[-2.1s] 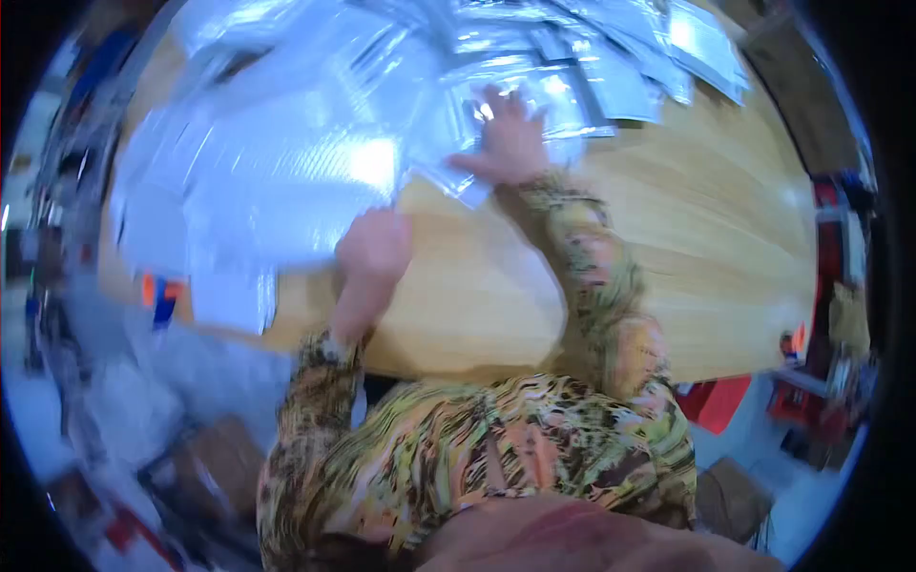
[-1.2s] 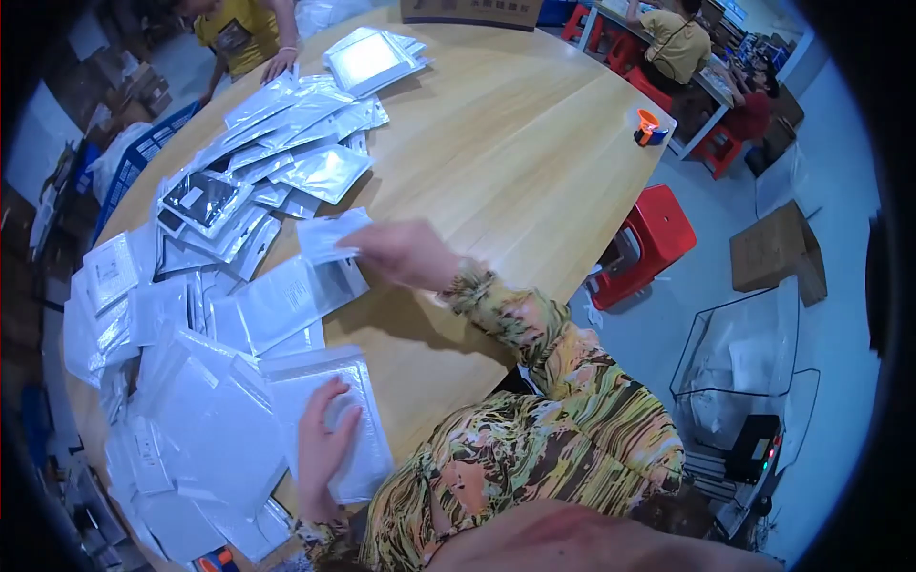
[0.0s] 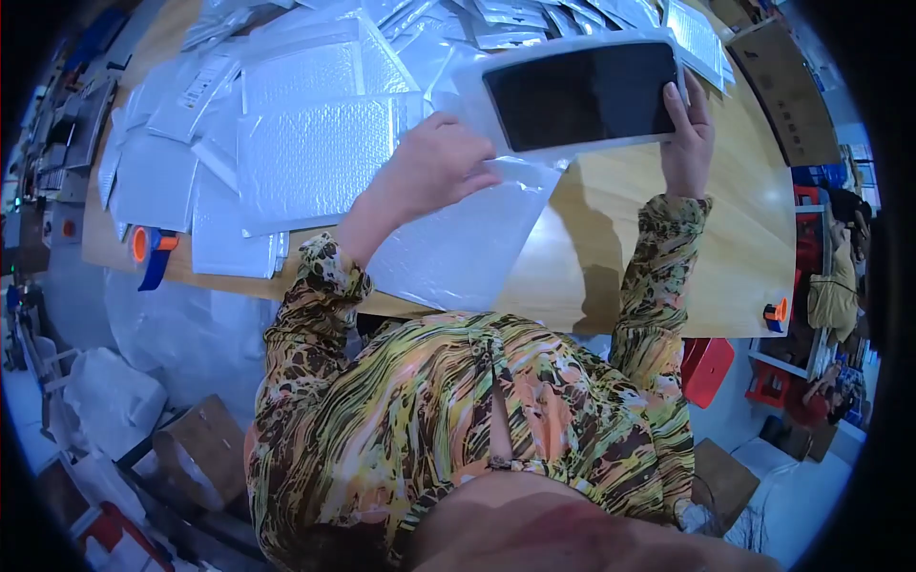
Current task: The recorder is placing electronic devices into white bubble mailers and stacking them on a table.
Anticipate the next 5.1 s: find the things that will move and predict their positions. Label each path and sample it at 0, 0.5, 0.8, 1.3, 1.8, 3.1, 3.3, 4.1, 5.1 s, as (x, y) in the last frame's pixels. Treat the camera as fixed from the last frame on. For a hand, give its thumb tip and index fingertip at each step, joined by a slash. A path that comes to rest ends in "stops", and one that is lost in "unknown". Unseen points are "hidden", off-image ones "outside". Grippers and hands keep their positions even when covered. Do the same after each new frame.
white bubble mailer: (465, 236) (503, 207) (522, 212) (501, 238) (499, 236) (499, 237) (495, 243) (502, 246) (694, 202)
silver pouch with black device: (572, 94) (570, 97) (593, 108) hidden hidden hidden hidden hidden hidden
white adhesive backing strips: hidden hidden hidden hidden hidden (597, 164) (585, 179) hidden hidden
left hand: (494, 176)/(481, 159) (550, 150)/(542, 154) (564, 170)/(553, 173) (531, 193)/(525, 181) (460, 151)/(469, 168) (455, 149)/(471, 147) (445, 160)/(463, 155) (504, 174)/(490, 151) (648, 405)/(613, 409)
right hand: (672, 89)/(671, 66) (599, 81)/(579, 49) (631, 80)/(610, 49) (535, 190)/(522, 181) (506, 187)/(508, 186) (578, 167)/(568, 155) (577, 174)/(565, 173) (544, 168)/(559, 166) (608, 146)/(617, 150)

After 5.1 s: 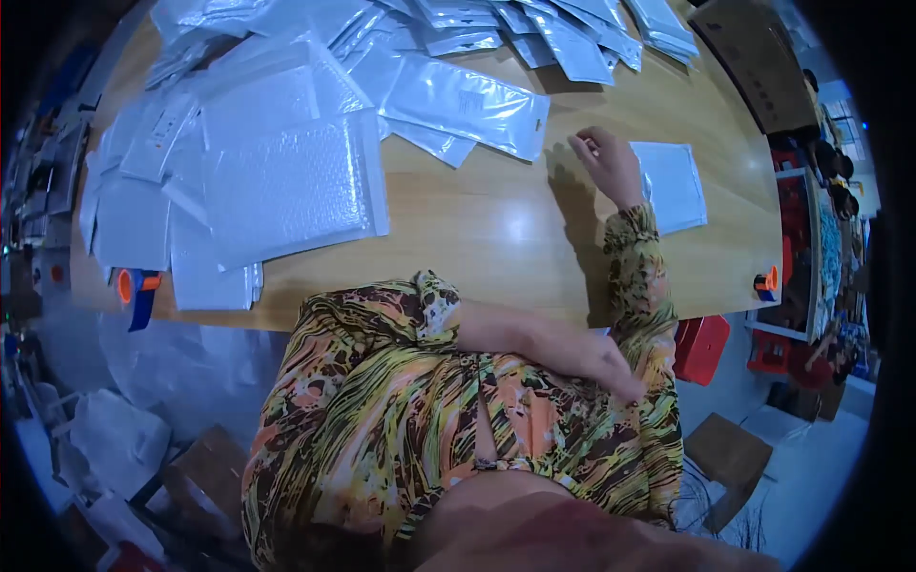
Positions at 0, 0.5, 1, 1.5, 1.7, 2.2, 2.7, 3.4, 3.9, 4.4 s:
white bubble mailer: (296, 189) (294, 189) (361, 216) (382, 233) (404, 241) (435, 242) (526, 249) (453, 246) (456, 245) (449, 235)
silver pouch with device: (468, 104) (479, 127) (477, 133) (527, 93) (518, 70) (507, 86) (492, 94) hidden hidden hidden
white adhesive backing strips: hidden (604, 174) (578, 167) (548, 159) (534, 156) hidden hidden (552, 194) (566, 154) (577, 117)
left hand: (634, 398)/(601, 405) (355, 205)/(347, 185) (414, 219)/(403, 187) (412, 214)/(408, 175) (439, 198)/(432, 165) (470, 164)/(443, 162) (520, 204)/(512, 202) (416, 157)/(405, 145) (422, 156)/(434, 159) (394, 164)/(406, 167)
right hand: (575, 141)/(584, 145) (535, 178)/(545, 188) (494, 116)/(519, 99) (552, 86)/(551, 99) (560, 80)/(552, 89) (525, 116)/(525, 117) (549, 128)/(561, 56) (512, 194)/(503, 190) (430, 149)/(445, 140) (609, 86)/(588, 81)

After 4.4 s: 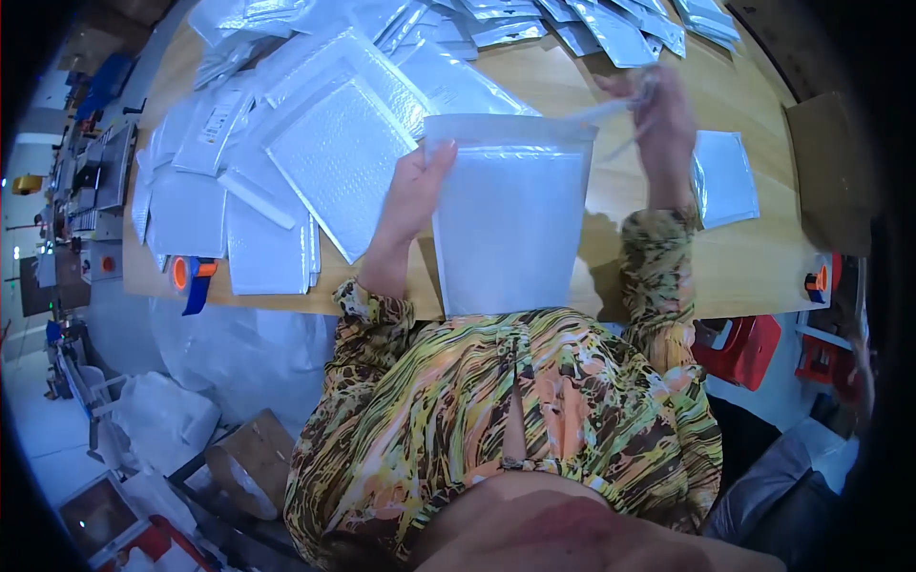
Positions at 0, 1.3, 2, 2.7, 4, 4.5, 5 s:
white bubble mailer: (508, 222) (512, 240) (511, 250) (532, 215) (738, 166) stops
white bubble mailer: (339, 160) (339, 160) (339, 160) (339, 160) (362, 165) (353, 162) (351, 173)
silver pouch with device: (465, 83) (465, 83) (465, 83) (465, 83) (465, 109) (472, 72) (462, 86)
white adhesive backing strips: (630, 103) hidden hidden (654, 241) hidden hidden hidden
left hand: (452, 151)/(464, 154) (492, 174)/(484, 167) (497, 182)/(501, 148) (473, 161)/(488, 151) (451, 181)/(421, 154) (444, 181)/(410, 154) (447, 186)/(407, 160)
right hand: (658, 72)/(638, 66) (571, 199)/(571, 182) (544, 182)/(566, 170) (620, 186)/(616, 180) (458, 90)/(460, 61) (473, 34)/(464, 41) (407, 61)/(398, 75)

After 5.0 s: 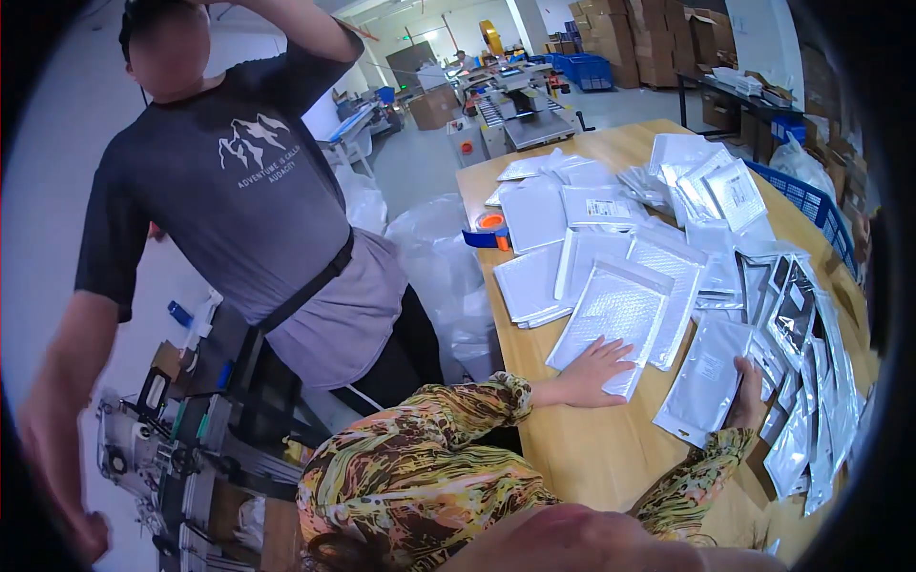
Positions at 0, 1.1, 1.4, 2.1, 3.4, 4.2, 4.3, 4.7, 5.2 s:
white bubble mailer: (611, 323) (647, 373) (618, 394) (606, 435) (604, 415) (634, 467) (621, 457) (625, 436) (623, 414)
silver pouch with device: (704, 379) (714, 438) (732, 435) (743, 445) (719, 405) (712, 406) (700, 401) hidden hidden
white adhesive backing strips: hidden hidden (706, 488) (694, 512) hidden (734, 460) (699, 463) (661, 454) (677, 432)
left hand: (623, 399)/(633, 362) (610, 422)/(616, 417) (587, 453)/(589, 447) (584, 428)/(615, 418) (655, 441)/(661, 429) (665, 425)/(666, 419) (656, 429)/(657, 424) (668, 369)/(676, 355) (659, 382)/(655, 400)

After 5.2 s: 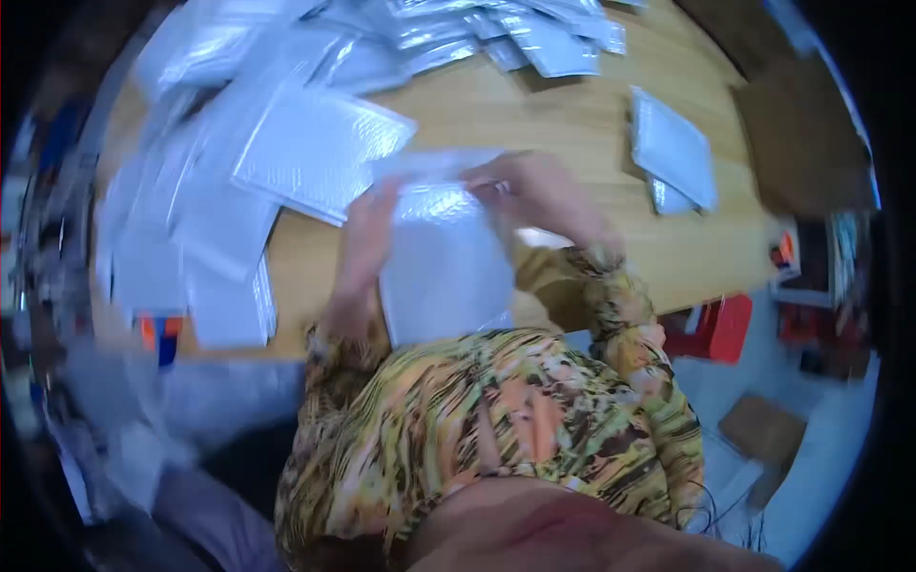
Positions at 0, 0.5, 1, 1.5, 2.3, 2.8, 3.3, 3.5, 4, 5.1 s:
white bubble mailer: (444, 250) (439, 260) (444, 245) (440, 260) (667, 158) (678, 154) stops
white bubble mailer: (323, 150) (323, 150) (323, 150) (323, 150) (328, 152) (396, 222) (400, 244) (390, 240) (405, 239) (485, 262)
silver pouch with black device: hidden hidden hidden hidden (546, 44) (546, 44) (546, 44) (528, 44) (522, 32) (519, 143)
white adhesive backing strips: (481, 177) (459, 152) (533, 142) (512, 178) (507, 135) (504, 114) (416, 108) (451, 96) (560, 72) hidden
left hand: (391, 183)/(406, 190) (411, 182)/(417, 195) (383, 182)/(397, 180) (375, 208)/(379, 211) (363, 196)/(343, 172) (443, 262)/(421, 257) (443, 277)/(430, 276) (415, 262)/(405, 257) (387, 197)/(373, 176) (492, 196)/(478, 201)
right hand: (486, 197)/(472, 182) (431, 142)/(433, 129) (521, 143)/(504, 135) (498, 201)/(484, 192) (740, 180)/(751, 175) (492, 125)/(489, 104) (425, 109)/(413, 97) (493, 90)/(487, 62) (560, 72)/(550, 47) (522, 107)/(510, 97)

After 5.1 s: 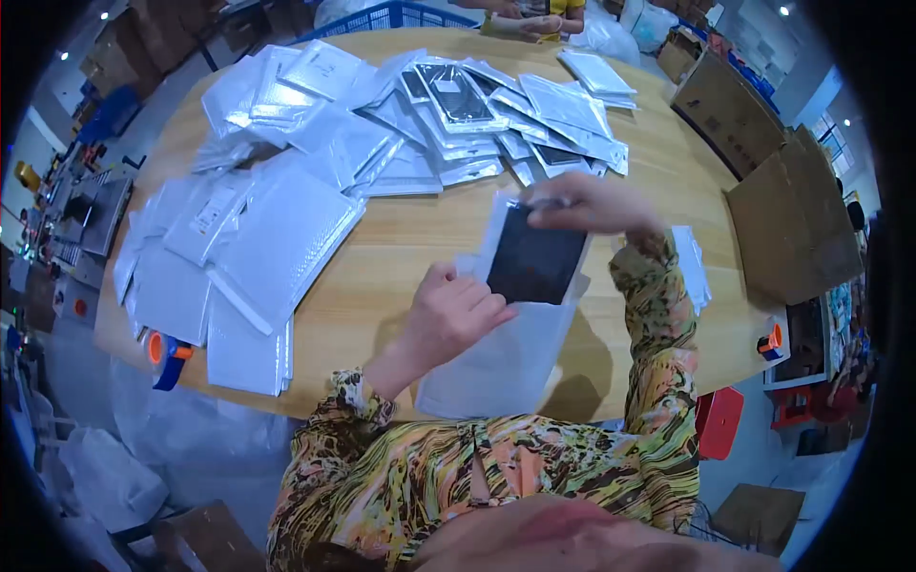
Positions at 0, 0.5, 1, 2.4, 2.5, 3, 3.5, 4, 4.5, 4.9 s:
white bubble mailer: (494, 350) (476, 344) (477, 348) (478, 349) (478, 347) (675, 256) (662, 250) stops
white bubble mailer: (286, 243) (286, 243) (286, 243) (286, 243) (286, 243) (291, 231) (420, 292) (422, 289) (413, 296) (418, 307)
silver pouch with device: hidden hidden hidden hidden hidden hidden hidden (471, 154) (486, 270) (494, 296)
white adhesive backing strips: hidden hidden (460, 244) (512, 278) (527, 286) (752, 308) (541, 192) (525, 243) (505, 302) (532, 230)
left hand: (506, 297)/(494, 300) (446, 278)/(440, 276) (449, 288)/(459, 295) (462, 298)/(457, 275) (450, 285)/(442, 261) (304, 258)/(294, 241) (375, 320)/(386, 311) (411, 316)/(411, 301) (446, 320)/(428, 296) (441, 331)/(425, 314)
right hand: (540, 224)/(532, 214) (478, 299)/(476, 295) (459, 255)/(463, 246) (495, 303)/(509, 299) (505, 312)/(517, 312) (734, 269)/(739, 272) (533, 196)/(534, 185) (475, 150)/(478, 144) (497, 301)/(490, 280) (518, 248)/(531, 225)

